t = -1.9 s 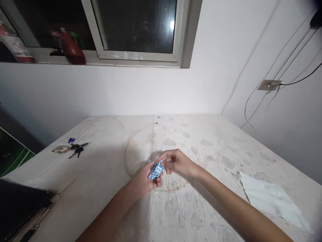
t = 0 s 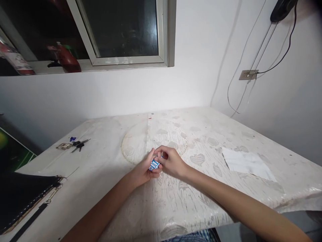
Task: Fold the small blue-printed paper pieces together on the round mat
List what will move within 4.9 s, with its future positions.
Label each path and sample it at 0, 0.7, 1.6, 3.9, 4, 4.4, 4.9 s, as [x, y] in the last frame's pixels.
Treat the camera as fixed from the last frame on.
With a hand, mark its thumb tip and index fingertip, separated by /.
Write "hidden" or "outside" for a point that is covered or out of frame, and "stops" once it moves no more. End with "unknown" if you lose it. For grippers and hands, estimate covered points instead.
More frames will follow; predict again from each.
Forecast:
small blue-printed paper pieces: [154, 165] [158, 155] [159, 156] [154, 148] [152, 150] [152, 152] [151, 154]
left hand: [157, 148]/[159, 160] [157, 157]/[159, 156] [157, 157]/[156, 151] [157, 142]/[154, 148] unknown
right hand: [156, 158]/[155, 156] [165, 156]/[159, 152] [163, 158]/[157, 156] [168, 143]/[168, 141] [169, 143]/[170, 139] [169, 144]/[167, 139] [169, 148]/[168, 139]

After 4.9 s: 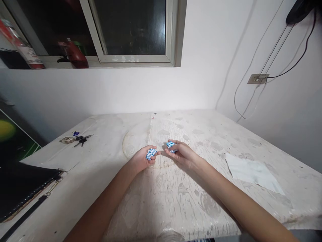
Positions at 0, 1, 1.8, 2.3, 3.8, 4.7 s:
small blue-printed paper pieces: [151, 154] [155, 118] [157, 141] [161, 143] stops
left hand: [155, 147]/[156, 147] [153, 107]/[154, 104] [160, 143]/[158, 135] [160, 146]/[162, 138] [161, 146]/[159, 133] [163, 145]/[162, 140]
right hand: [170, 149]/[170, 140] [161, 114]/[159, 110] [159, 143]/[158, 136] [163, 143]/[161, 138] [165, 146]/[159, 137] [165, 143]/[160, 137]

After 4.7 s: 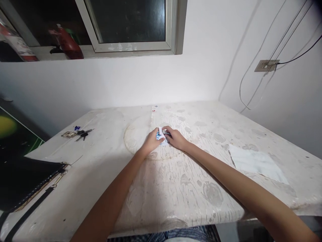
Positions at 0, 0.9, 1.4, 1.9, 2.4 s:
small blue-printed paper pieces: [162, 135] [159, 140] [154, 139] [165, 137] [167, 134]
left hand: [164, 138]/[163, 132] [161, 137]/[162, 130] [146, 132]/[145, 124] [157, 133]/[156, 127] [162, 125]/[161, 120]
right hand: [166, 136]/[161, 130] [160, 144]/[158, 134] [158, 140]/[156, 134] [157, 142]/[157, 134] [157, 137]/[162, 123]

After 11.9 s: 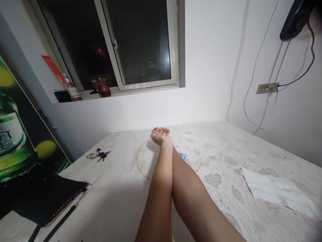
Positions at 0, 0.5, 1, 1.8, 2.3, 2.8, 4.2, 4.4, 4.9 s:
small blue-printed paper pieces: [182, 155] [182, 155] [176, 157] [174, 161] [174, 162] [174, 163] stops

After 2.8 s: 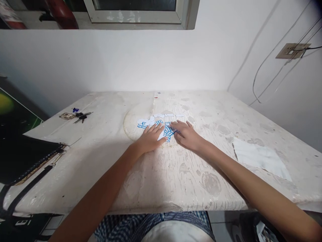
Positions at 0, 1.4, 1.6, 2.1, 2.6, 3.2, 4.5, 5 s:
left hand: [166, 138]/[166, 127] [169, 141]/[168, 137] [168, 140]/[168, 137] [170, 138]/[171, 135] [169, 138]/[175, 138] [162, 137]/[158, 141] [164, 142]/[159, 144] [164, 142]/[165, 142]
right hand: [176, 133]/[168, 127] [181, 130]/[179, 132] [182, 129]/[180, 131] [183, 128]/[181, 129] [174, 135]/[177, 133] [179, 141]/[179, 138] [179, 133]/[179, 135] [172, 141]/[168, 140]

